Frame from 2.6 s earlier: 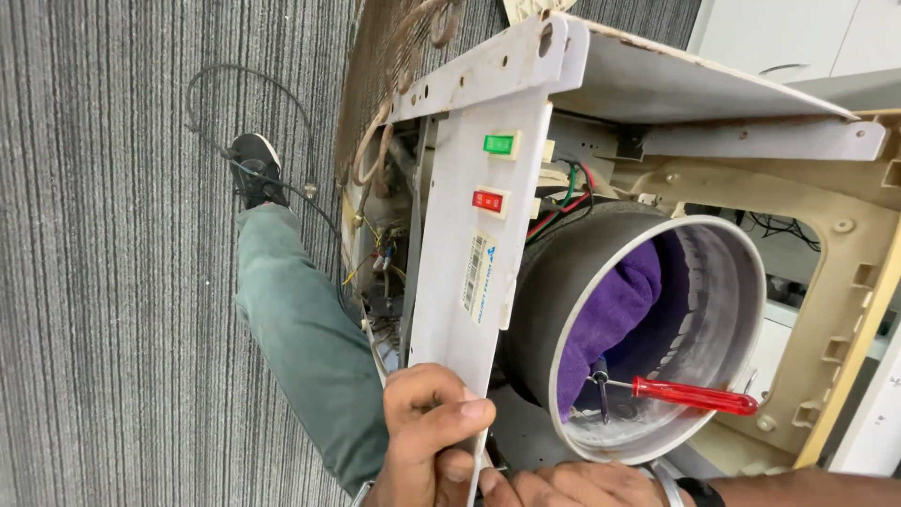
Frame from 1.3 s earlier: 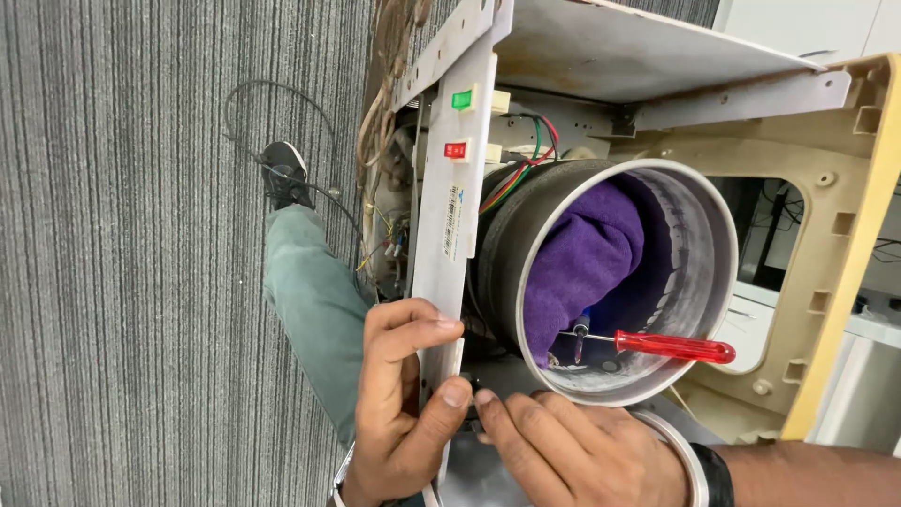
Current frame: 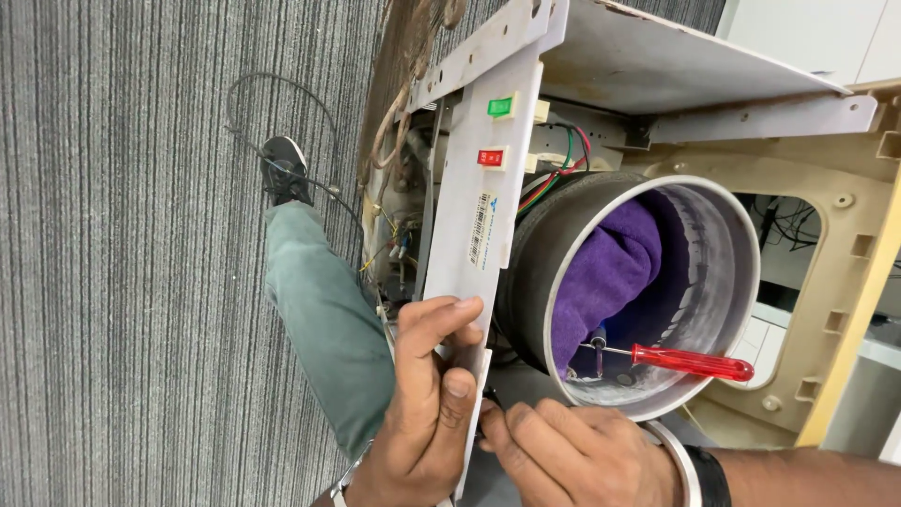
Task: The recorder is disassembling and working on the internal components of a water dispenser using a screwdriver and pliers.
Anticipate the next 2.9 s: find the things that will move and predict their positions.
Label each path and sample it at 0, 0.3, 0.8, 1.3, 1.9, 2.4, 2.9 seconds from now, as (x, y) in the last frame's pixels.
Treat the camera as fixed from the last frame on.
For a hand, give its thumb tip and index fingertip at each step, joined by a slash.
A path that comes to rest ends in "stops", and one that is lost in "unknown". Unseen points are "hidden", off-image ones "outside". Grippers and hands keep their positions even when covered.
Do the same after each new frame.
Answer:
water dispenser with yellow front: (612, 261) (608, 263) (604, 256) (608, 257) (604, 273) (609, 276) (608, 307)
left hand: (464, 368)/(470, 306) (470, 369)/(475, 309) (490, 372)/(480, 311) (496, 370)/(490, 306) (492, 373)/(476, 282) (463, 363)/(452, 290) (428, 370)/(427, 312)
right hand: (507, 431)/(501, 409) (500, 419)/(499, 406) (534, 437)/(503, 399) (541, 431)/(511, 397) (530, 454)/(500, 417) (522, 449)/(502, 424) (574, 499)/(535, 438)

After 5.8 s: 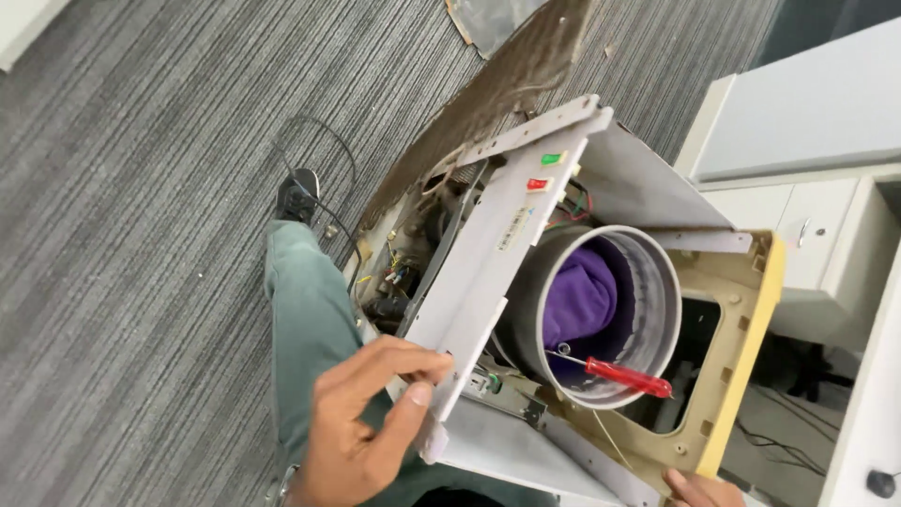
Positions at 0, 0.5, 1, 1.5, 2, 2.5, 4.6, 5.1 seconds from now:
water dispenser with yellow front: (563, 303) (648, 316) (660, 315) (657, 318) (668, 320) (672, 314) (693, 378) (693, 378)
purple cloth: (579, 296) (579, 296) (579, 296) (579, 296) (579, 296) (579, 296) (857, 318) outside
left hand: (420, 391)/(441, 369) (514, 359)/(518, 343) (499, 338)/(507, 329) (499, 349)/(484, 334) (517, 348)/(519, 322) (556, 371)/(569, 343) unknown

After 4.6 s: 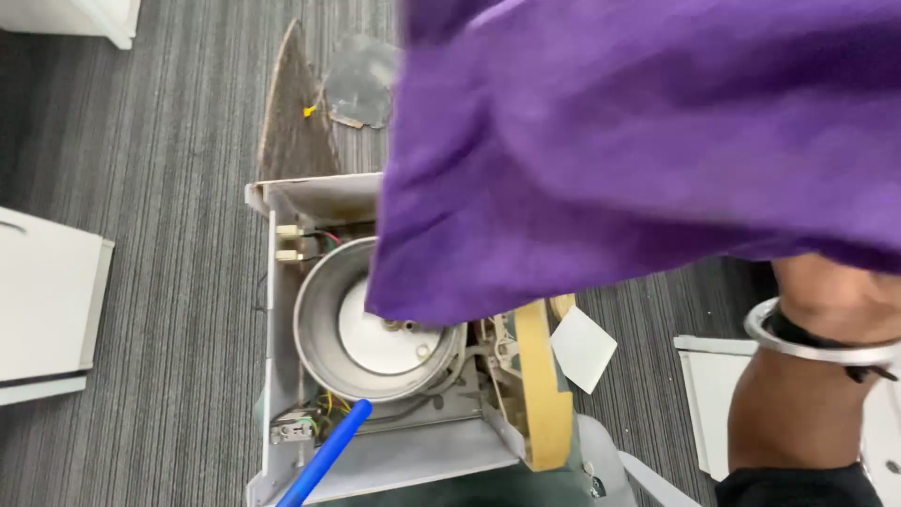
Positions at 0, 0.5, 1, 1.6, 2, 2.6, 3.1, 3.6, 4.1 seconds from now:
water dispenser with yellow front: (401, 345) (401, 345) (401, 345) (401, 345) (401, 345) (363, 315) (364, 292) (381, 312) (349, 309)
purple cloth: (619, 148) (784, 324) (633, 387) stops
red-handled screwdriver: hidden hidden hidden (156, 455) (411, 323) (438, 46) (445, 83) (570, 179) (594, 289)
blue-handled screwdriver: hidden hidden hidden (485, 335) (448, 362) (447, 46) (455, 91) (570, 190) (551, 324)
right hand: (788, 177)/(784, 168) outside (641, 342)/(641, 306) (460, 376)/(440, 351) (413, 396)/(401, 360) (407, 91)/(453, 67) (432, 122)/(423, 138) (541, 200)/(513, 196) (541, 297)/(525, 277)

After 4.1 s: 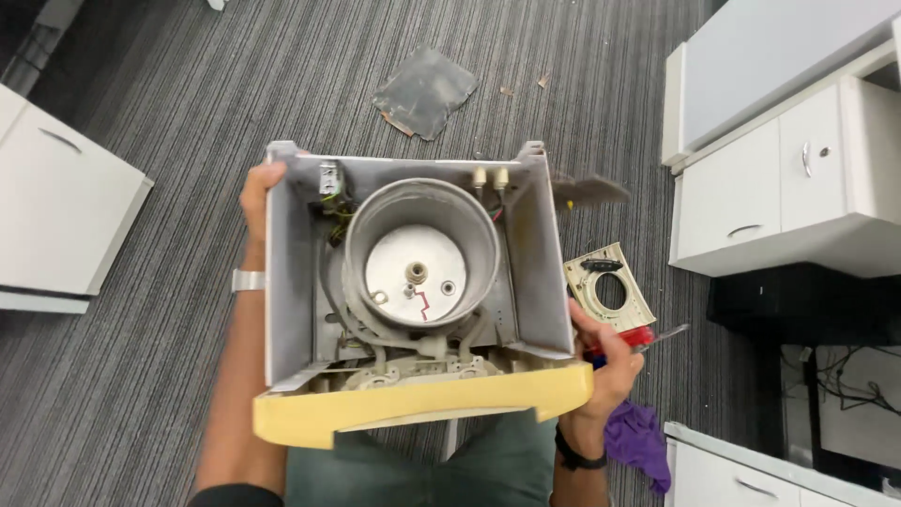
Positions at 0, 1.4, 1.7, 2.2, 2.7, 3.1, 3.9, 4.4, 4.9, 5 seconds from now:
water dispenser with yellow front: (420, 296) (433, 283) (424, 296) stops
red-handled screwdriver: (638, 337) (609, 317) (553, 371) (477, 83) (402, 208) stops
blue-handled screwdriver: (602, 358) (610, 366) (559, 450) (508, 169) (550, 414) (506, 379) (502, 377) (487, 383) (516, 364) (515, 364)
left hand: (268, 167)/(300, 158) (286, 285)/(300, 274) (322, 394)/(326, 392) (407, 424)/(405, 419) (409, 427)/(405, 422) (492, 376)/(490, 341) (468, 346)/(483, 318) (463, 347)/(480, 323) stops
right hand: (598, 328)/(581, 307) (597, 346)/(570, 337) (565, 419)/(539, 409) (474, 167)/(446, 142) (564, 390)/(539, 351) (507, 393)/(507, 364) (504, 386)/(501, 368) (488, 392)/(483, 381) (489, 348)/(490, 340) (488, 349)/(490, 339)

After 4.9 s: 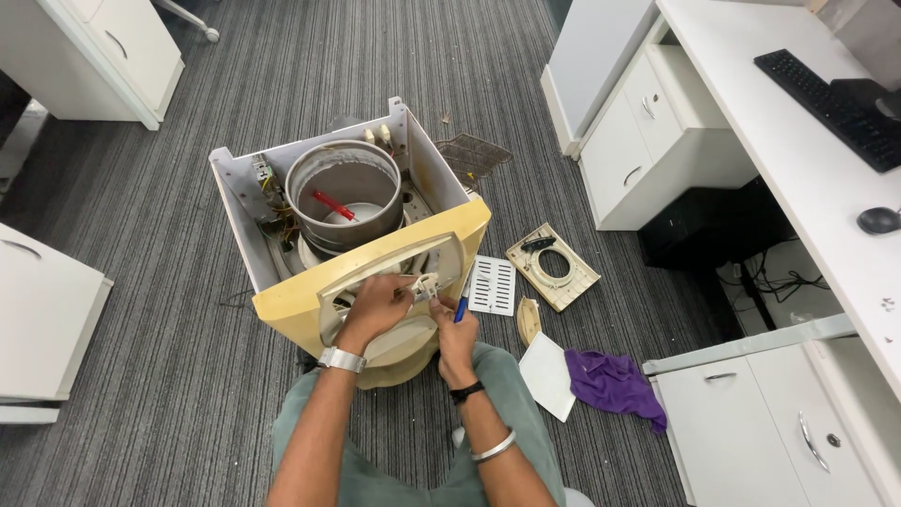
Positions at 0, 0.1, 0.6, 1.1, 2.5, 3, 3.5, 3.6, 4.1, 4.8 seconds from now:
blue-handled screwdriver: (460, 308) (459, 308) (461, 309) hidden outside outside (866, 333) (856, 325) (495, 376) (466, 391)
right hand: (432, 299)/(435, 297) (432, 300)/(435, 296) (433, 301)/(434, 297) (491, 299)/(477, 301) outside unknown

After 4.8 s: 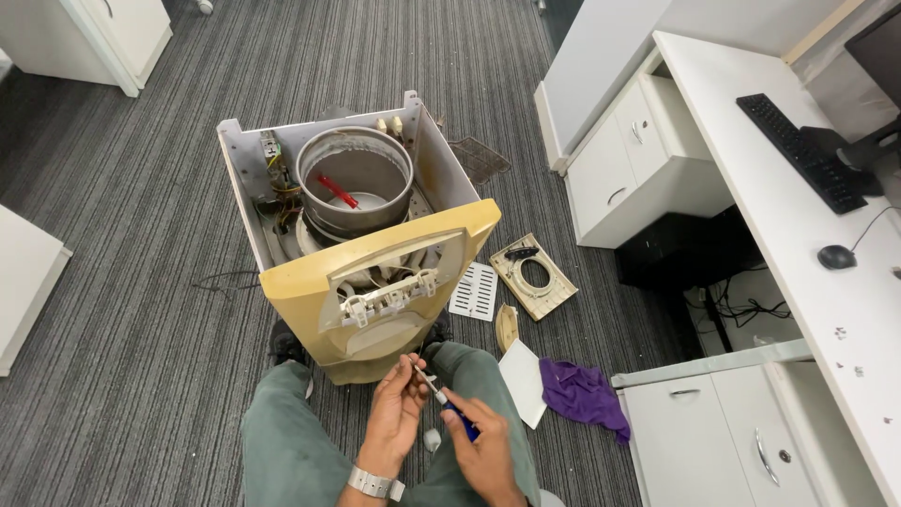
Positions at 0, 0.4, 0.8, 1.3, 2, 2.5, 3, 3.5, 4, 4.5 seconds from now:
blue-handled screwdriver: (453, 410) (457, 412) (456, 411) (448, 415) (433, 352) (430, 341) (430, 339) (435, 352) (429, 343) (426, 344)
small metal screw: (414, 365) (417, 368) (418, 368) (424, 363) (418, 318) (415, 313) (415, 314) hidden hidden hidden
left hand: (403, 361)/(415, 360) (405, 364)/(418, 362) (408, 364)/(418, 363) (416, 364)/(424, 361) (412, 316)/(416, 321) (409, 313)/(411, 318) (409, 311)/(412, 318) (404, 318)/(402, 315) (411, 311)/(410, 301) (407, 329)/(412, 332)
right hand: (448, 413)/(447, 391) (448, 413)/(449, 390) (448, 412)/(449, 390) (453, 406)/(439, 398) (438, 355)/(425, 352) (435, 346)/(424, 345) (433, 345)/(423, 350) (439, 343)/(420, 345) (437, 342)/(419, 343) (433, 346)/(420, 352)

